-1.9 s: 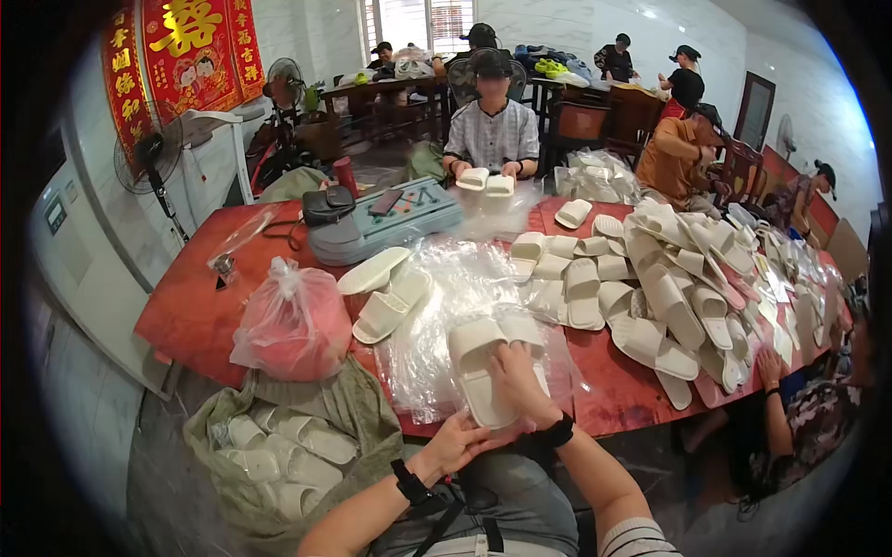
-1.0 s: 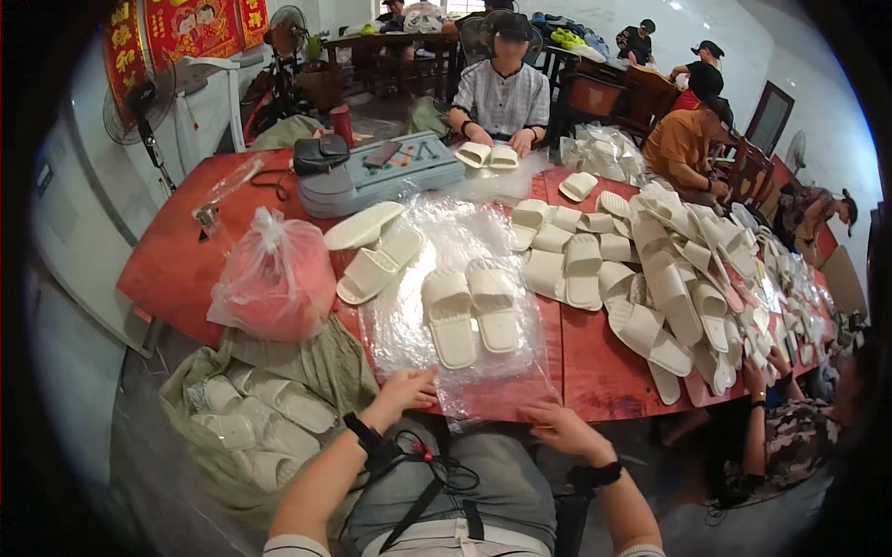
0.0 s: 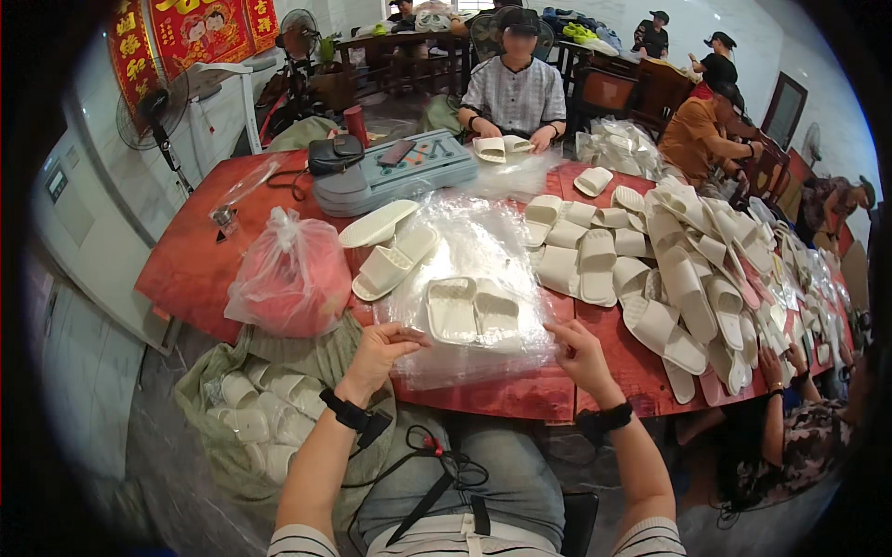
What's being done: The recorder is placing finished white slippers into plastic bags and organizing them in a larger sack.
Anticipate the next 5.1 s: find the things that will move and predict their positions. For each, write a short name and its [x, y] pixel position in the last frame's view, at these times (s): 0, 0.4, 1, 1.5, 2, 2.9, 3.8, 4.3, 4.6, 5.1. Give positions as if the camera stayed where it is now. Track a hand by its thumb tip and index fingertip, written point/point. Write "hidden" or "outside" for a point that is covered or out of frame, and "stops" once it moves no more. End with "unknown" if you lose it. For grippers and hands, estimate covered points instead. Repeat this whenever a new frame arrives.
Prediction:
pair of white slippers: [477, 315] [471, 322] [463, 289] [264, 405] [292, 426] [299, 420] [281, 409] [287, 395] [277, 403] hidden
clear plastic bag: [477, 331] [469, 333] [467, 301] [271, 416] [299, 435] [302, 423] [284, 413] [290, 399] [281, 407] hidden
green woven sack: [279, 415] [279, 415] [279, 415] [279, 415] [279, 415] [288, 424] [284, 419] [300, 401] [291, 412] [296, 424]
left hand: [418, 346]/[424, 337] [422, 349]/[435, 344] [348, 413]/[343, 381] [380, 512]/[368, 494] [317, 447]/[312, 404] [258, 397]/[247, 370] [291, 399]/[295, 385] [321, 385]/[308, 371] [310, 401]/[303, 389] [327, 535]/[303, 521]
right hand: [557, 360]/[542, 327] [529, 382]/[519, 326] [518, 311]/[502, 283] [321, 423]/[290, 423] [383, 481]/[345, 456] [390, 465]/[382, 461] [385, 466]/[379, 462] [398, 453]/[399, 449] [409, 452]/[405, 450] [396, 468]/[378, 465]

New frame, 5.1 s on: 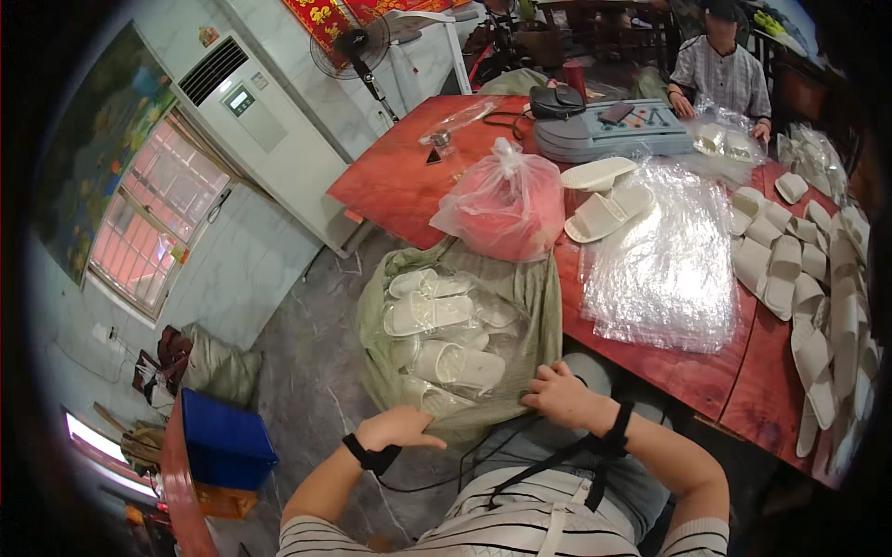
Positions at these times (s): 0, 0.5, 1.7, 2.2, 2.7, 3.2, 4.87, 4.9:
pair of white slippers: hidden hidden hidden hidden hidden [775, 361] [688, 388] [682, 385]
green woven sack: [460, 341] [473, 310] stops
left hand: [440, 449]/[424, 429] [584, 399]/[611, 363] [629, 356]/[646, 313] [624, 357]/[645, 316] [629, 361]/[644, 318] [645, 352]/[660, 309] [646, 314]/[654, 305] [647, 311]/[655, 303]
right hand: [542, 408]/[528, 399] [638, 373]/[622, 337] unknown

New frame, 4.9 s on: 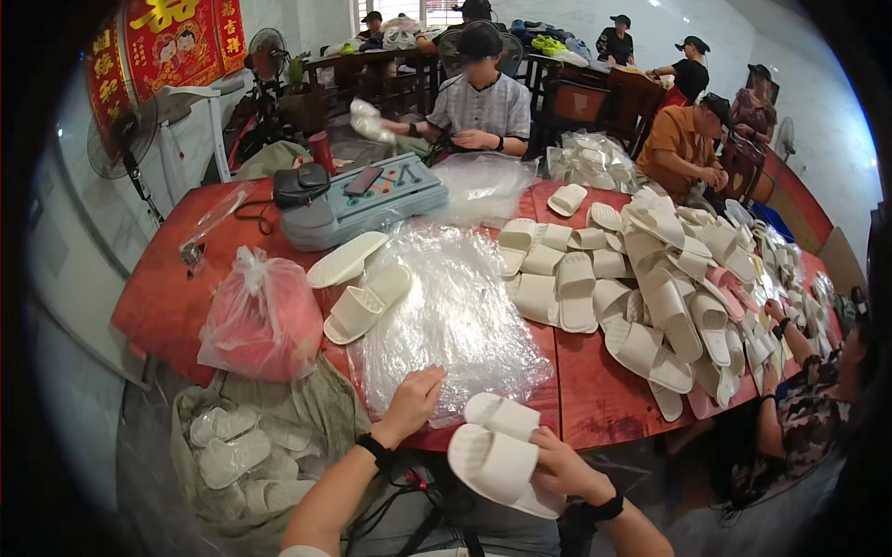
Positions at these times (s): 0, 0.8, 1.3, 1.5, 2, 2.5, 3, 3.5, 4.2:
pair of white slippers: [503, 454] [477, 373] [469, 343] [469, 346] [469, 351] [469, 351] [472, 360] [472, 375] [508, 324]
clear plastic bag: [449, 327] [468, 367] [469, 365] [469, 366] [476, 377] [473, 378] [474, 377] [469, 385] [511, 339]
left hand: [440, 387]/[445, 375] [471, 427]/[491, 410] [467, 452]/[490, 437] [475, 467]/[494, 446] [422, 447]/[460, 415] [422, 455]/[451, 434] [422, 435]/[424, 433] [412, 417]/[416, 429] [374, 483]/[366, 464]
right hand: [530, 468]/[510, 453] [468, 383]/[470, 372] [462, 349]/[463, 345] [460, 357]/[460, 346] [586, 448]/[570, 428] [553, 416]/[527, 404] [539, 408]/[538, 407] [509, 426]/[495, 397] [536, 363]/[528, 341]

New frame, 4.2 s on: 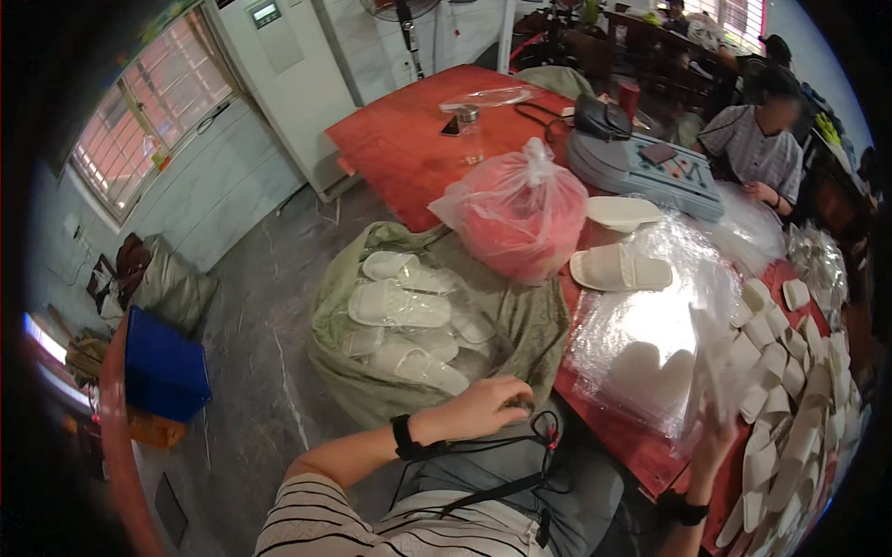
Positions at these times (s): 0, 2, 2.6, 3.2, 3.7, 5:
pair of white slippers: [718, 365] [432, 343] [460, 361] stops
clear plastic bag: [714, 379] [429, 348] [454, 364] stops
white slipper: [794, 455] [794, 455] [794, 455] [794, 455] [799, 439] [735, 385]
green woven sack: [435, 327] [444, 324] [486, 325] stops
left hand: [523, 415]/[530, 394] [427, 374]/[448, 340] [568, 409]/[602, 380] [587, 404]/[627, 366] [577, 408]/[612, 369] [589, 416]/[620, 377]
right hand: [707, 412]/[717, 390] [482, 437]/[465, 416] [706, 463]/[730, 440] [746, 476]/[764, 462] [791, 445]/[794, 437] [733, 467]/[729, 461]

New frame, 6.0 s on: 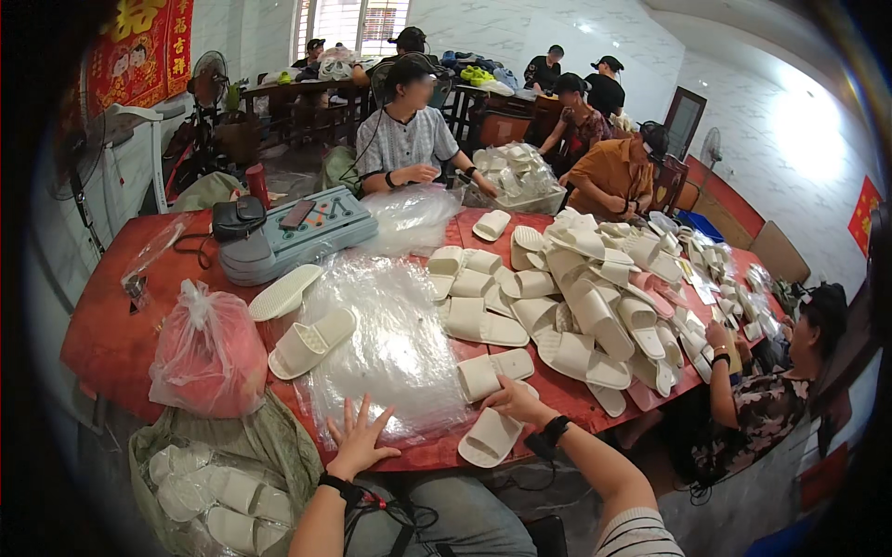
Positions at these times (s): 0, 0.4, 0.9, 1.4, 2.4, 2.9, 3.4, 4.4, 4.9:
white slipper: [495, 373] [511, 391] [539, 397] [533, 395] [540, 416] [545, 416] [537, 425] [466, 427] [449, 403]
white slipper: [496, 429] [496, 432] [502, 417] [498, 414] [521, 435] [526, 435] [519, 443] [427, 448] [405, 420]
clear plastic bag: hidden [385, 351] [385, 351] [385, 351] [386, 352] [390, 352] [389, 353] [403, 380] [406, 388]
left hand: [401, 457]/[391, 410] [401, 456]/[392, 411] [390, 444]/[382, 407] [390, 474]/[403, 432] [397, 437]/[401, 413] [405, 452]/[404, 412] [376, 419]/[379, 414] [403, 416]/[404, 406] [421, 418]/[432, 400]
right hand: [492, 412]/[482, 400] [507, 409]/[506, 405] [523, 410]/[524, 397] [514, 417]/[513, 411] [541, 440]/[535, 419] [548, 439]/[542, 421] [539, 448]/[532, 432] [450, 446]/[444, 436] [422, 419]/[420, 408]

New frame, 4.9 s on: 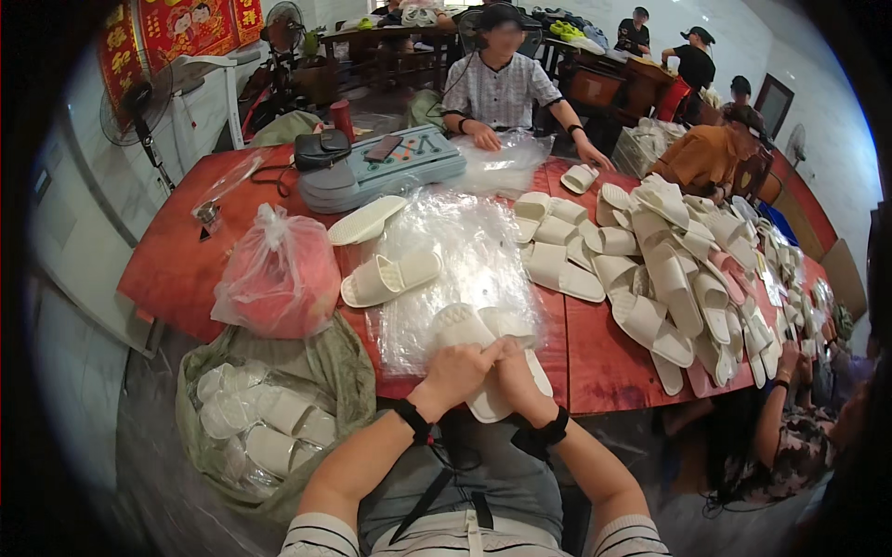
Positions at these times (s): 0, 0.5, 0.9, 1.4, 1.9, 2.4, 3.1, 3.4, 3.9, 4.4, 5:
white slipper: [516, 348] [532, 361] [537, 337] [517, 298] [518, 299] [521, 300] [511, 314] [514, 316] [539, 272] [247, 343] [291, 419]
white slipper: [470, 359] [482, 372] [489, 337] [471, 300] [471, 302] [474, 302] [464, 307] [481, 317] [506, 269] [237, 368] [270, 464]
clear plastic bag: [477, 327] [495, 344] [524, 348] [512, 323] [511, 332] [511, 333] [490, 322] [511, 325] [524, 280] [243, 379] [277, 445]
left hand: [486, 358]/[501, 342] [494, 371]/[512, 350] [527, 408]/[555, 391] [512, 421]/[526, 397] [469, 355]/[449, 364] [469, 368]/[473, 359] [440, 338]/[446, 340] [477, 358]/[484, 352] [378, 428]/[366, 390] [381, 497]/[378, 465] [312, 475]/[319, 456]
right hand: [487, 360]/[487, 349] [499, 376]/[495, 366] [507, 350]/[507, 334] [481, 317]/[482, 301] [612, 388]/[602, 389] [573, 352]/[576, 316] [556, 370]/[544, 337] [526, 354]/[504, 315] [556, 308]/[550, 278] [299, 389]/[264, 369] [318, 474]/[316, 466]

